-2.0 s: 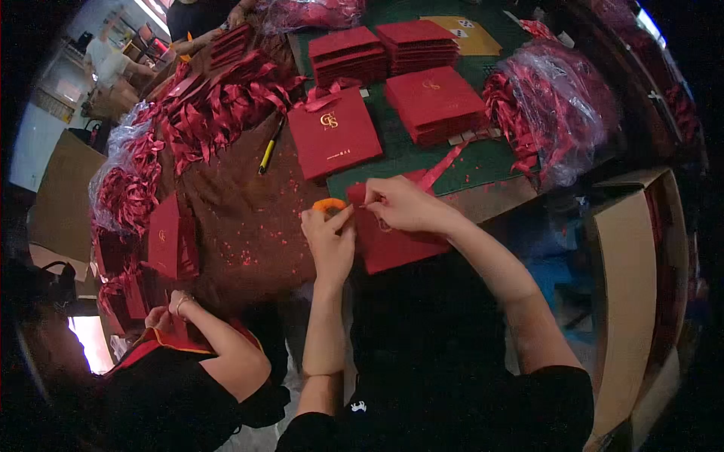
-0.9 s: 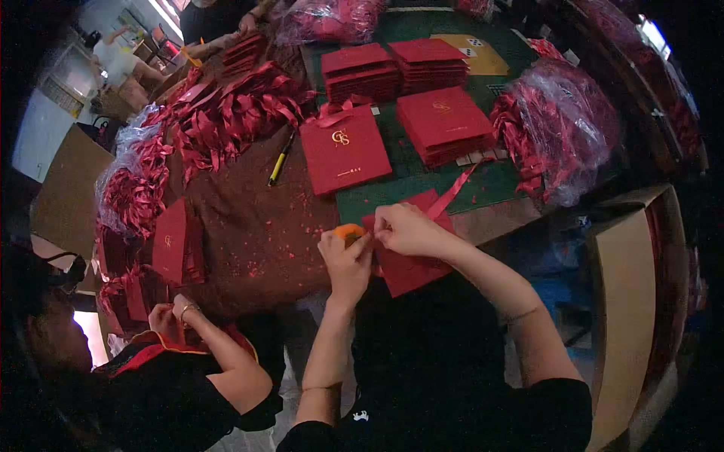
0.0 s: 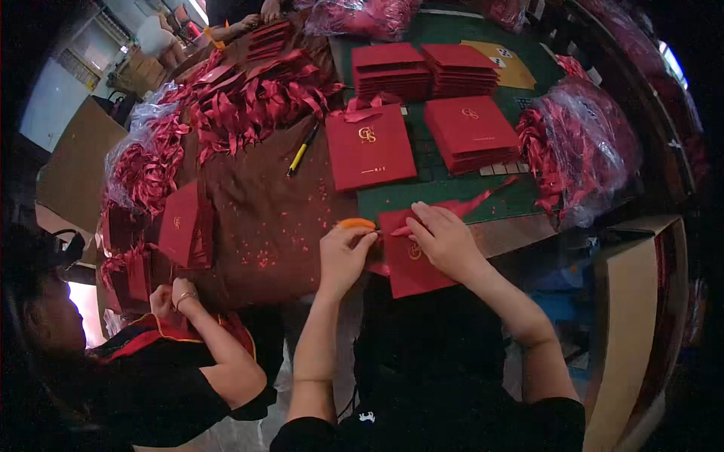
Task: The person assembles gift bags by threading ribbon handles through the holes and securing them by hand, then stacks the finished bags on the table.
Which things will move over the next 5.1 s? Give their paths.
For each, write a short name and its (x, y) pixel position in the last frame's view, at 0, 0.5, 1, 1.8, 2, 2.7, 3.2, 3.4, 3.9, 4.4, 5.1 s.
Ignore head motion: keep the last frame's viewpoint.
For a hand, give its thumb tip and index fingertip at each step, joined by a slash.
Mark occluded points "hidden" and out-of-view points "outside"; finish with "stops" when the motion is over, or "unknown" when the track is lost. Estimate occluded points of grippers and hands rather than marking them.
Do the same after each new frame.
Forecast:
red paper gift bag: (416, 253) (419, 251) (415, 252) (426, 244) (428, 246) (423, 247) (424, 243) (423, 243) (424, 242) stops
red satin ribbon: (462, 208) (401, 233) (398, 233) (412, 248) (417, 267) (422, 246) (426, 248) (427, 245) (430, 244) (431, 248) (419, 249)
left hand: (371, 234)/(368, 229) (342, 250)/(333, 226) (340, 261)/(333, 241) (410, 280)/(408, 253) (410, 280)/(405, 257) (356, 272)/(351, 259) (385, 281)/(380, 266) (387, 283)/(383, 268) (386, 283)/(384, 270) (389, 286)/(387, 276) (389, 288)/(396, 277)
right hand: (421, 239)/(413, 220) (417, 239)/(414, 223) (416, 237)/(412, 222) (443, 279)/(448, 271) (450, 317)/(452, 315) (439, 268)/(427, 280) (421, 270)/(418, 258) (424, 269)/(420, 262) (417, 272)/(419, 270) (409, 281)/(412, 276) (408, 282)/(411, 269)

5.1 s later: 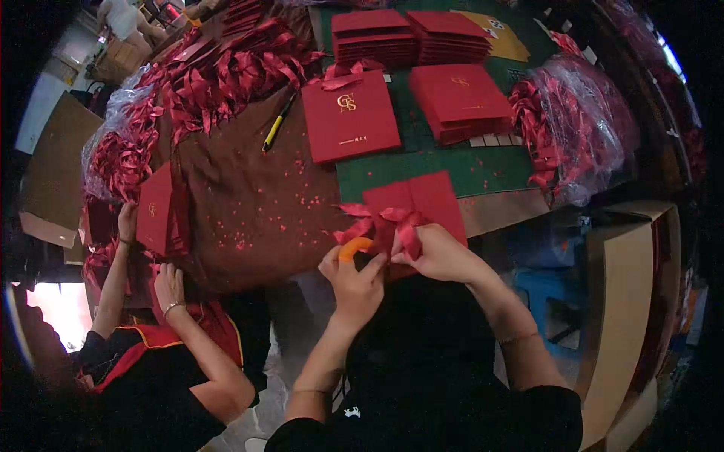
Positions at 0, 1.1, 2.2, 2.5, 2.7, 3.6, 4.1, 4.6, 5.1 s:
red paper gift bag: (416, 217) (330, 149) (349, 112) stops
red paper gift bag: (462, 93) (462, 93) (475, 95) (465, 110) (392, 210) (398, 220) (388, 226) (392, 221) (395, 219)
red satin ribbon: (405, 226) (297, 99) (341, 71) stops
red satin ribbon: hidden hidden hidden hidden hidden hidden (631, 159) (370, 208) hidden
left hand: (373, 268)/(380, 256) (226, 180)/(213, 164) (334, 165)/(292, 138) (361, 208)/(324, 170) (361, 277)/(340, 232) (385, 217)/(354, 186) (353, 222)/(342, 214) (355, 221)/(346, 207) (356, 221)/(346, 205)
right hand: (393, 262)/(396, 248) (396, 128)/(402, 95) (430, 124)/(453, 71) (479, 159)/(476, 126) (423, 259)/(406, 244) (543, 140)/(544, 134) (666, 231)/(670, 214) (375, 218)/(375, 208) (361, 219)/(368, 212)

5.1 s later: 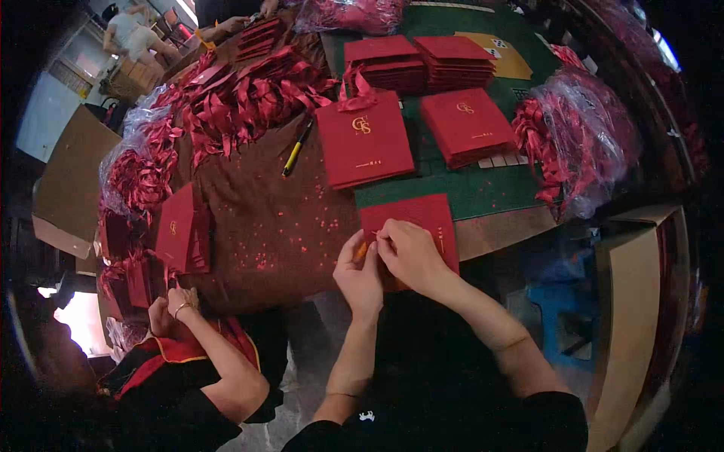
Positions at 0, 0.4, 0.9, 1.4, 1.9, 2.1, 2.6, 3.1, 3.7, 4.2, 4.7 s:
red paper gift bag: (409, 240) (410, 240) (418, 239) (423, 240) (422, 240) (422, 240) (422, 240) (421, 239) (427, 233) stops
red satin ribbon: hidden hidden hidden (446, 256) (447, 258) (445, 256) (442, 257) (355, 231) (425, 288) (430, 235) (431, 228)
left hand: (374, 242)/(364, 228) (377, 244)/(365, 230) (384, 235)/(379, 219) (374, 233)/(376, 227) (375, 235)/(375, 232) (375, 235)/(375, 232) (334, 236)/(331, 236) (401, 257)/(385, 228) (400, 259)/(387, 228) (388, 271)/(383, 256) (392, 274)/(390, 265)
right hand: (379, 240)/(385, 234) (380, 233)/(387, 232) (393, 221)/(395, 217) (395, 231)/(403, 216) (400, 234)/(407, 217) (401, 230)/(408, 214) (397, 235)/(406, 218) (399, 240)/(403, 223) (450, 340)/(442, 342) (418, 258)/(416, 252) (412, 268)/(413, 264)

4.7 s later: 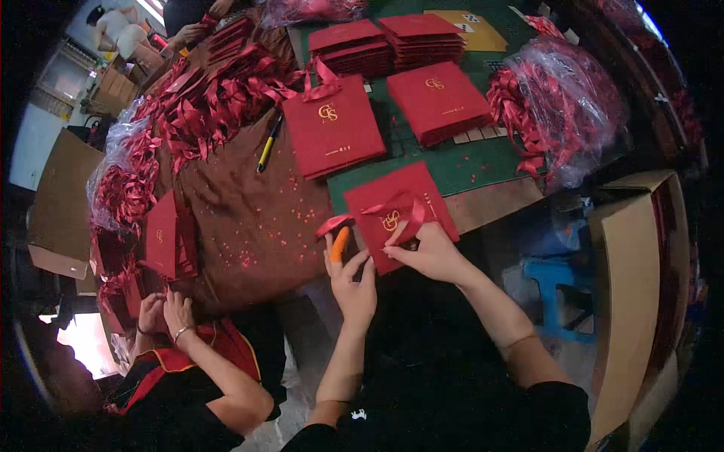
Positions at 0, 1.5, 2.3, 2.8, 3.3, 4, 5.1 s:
red paper gift bag: (400, 216) (396, 219) (394, 223) (390, 238) (394, 216) (398, 214) (392, 222)
red satin ribbon: (407, 209) (382, 210) (345, 249) (359, 266) (336, 234) (327, 244) (327, 244)
left hand: (371, 260)/(368, 251) (368, 266)/(371, 259) (322, 280)/(321, 272) (319, 291)/(319, 285) (299, 252)/(291, 242) (399, 238)/(396, 210) (366, 236)/(358, 209)
right hand: (390, 252)/(391, 248) (388, 220)/(400, 226) (407, 189)/(405, 217) (438, 256)/(424, 238) (515, 141)/(518, 140) (546, 122)/(549, 109) (467, 158)/(474, 145)

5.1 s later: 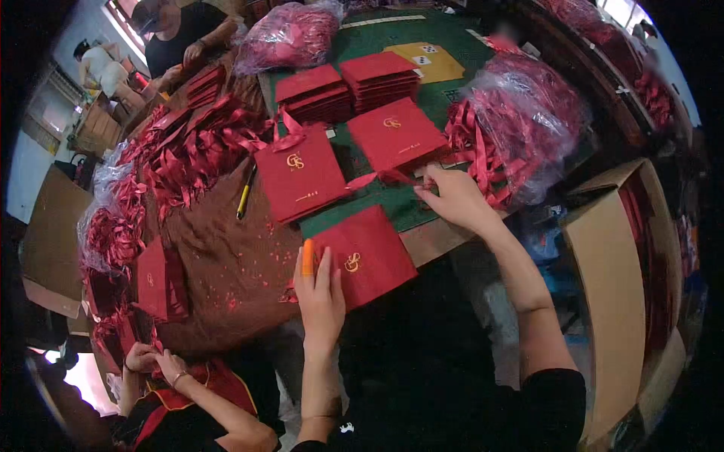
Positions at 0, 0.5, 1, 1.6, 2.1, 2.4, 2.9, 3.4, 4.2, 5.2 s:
red paper gift bag: (362, 258) (364, 258) (361, 261) (364, 261) (367, 263) (369, 263) (378, 253) (370, 247) stops
red satin ribbon: (394, 176) (449, 205) (393, 200) (389, 202) (391, 200) (392, 199) (398, 197) (404, 193) (402, 224) (377, 237)
left hand: (337, 273)/(328, 249) (317, 267)/(307, 249) (317, 266)/(310, 255) (322, 265)/(316, 253) (326, 265)/(321, 252) (327, 264)/(322, 252) (333, 255)/(331, 246) (318, 256)/(318, 250) (344, 272)/(331, 244) (343, 279)/(338, 268)
right hand: (425, 191)/(431, 178) (374, 206)/(368, 193) (347, 251)/(347, 241) (337, 257)/(336, 252) (334, 249)/(337, 245) (336, 252)/(339, 249) (347, 245)/(347, 235) (356, 246)/(351, 231) (361, 253)/(352, 238) (373, 259)/(369, 255)

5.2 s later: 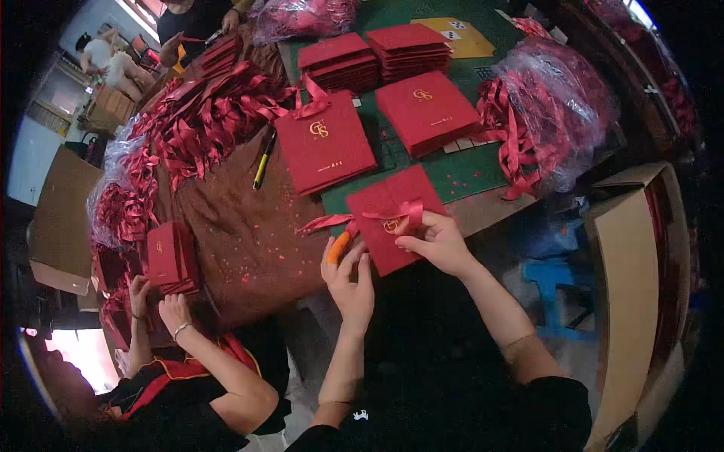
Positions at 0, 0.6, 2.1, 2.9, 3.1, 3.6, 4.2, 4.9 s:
red paper gift bag: (397, 218) (400, 218) (420, 244) (319, 132) (309, 104) (315, 137) (320, 138) (327, 137)
red paper gift bag: (428, 106) (428, 106) (428, 106) (428, 106) (428, 106) (428, 106) (430, 106) (391, 228)
red satin ribbon: (405, 212) (399, 221) (354, 290) (308, 98) (300, 57) (304, 101) stops
left hand: (366, 256)/(361, 244) (373, 261)/(368, 252) (303, 313)/(294, 305) (282, 158)/(274, 148) (260, 160)/(265, 153) (291, 159)/(279, 149) (300, 163)/(269, 149) (374, 251)/(362, 235)
right hand: (400, 237)/(395, 232) (388, 253)/(391, 246) (468, 260)/(434, 243) (341, 118)/(354, 90) (328, 85)/(343, 58) (338, 126)/(355, 98) (411, 159)/(418, 111) (475, 214)/(466, 195)

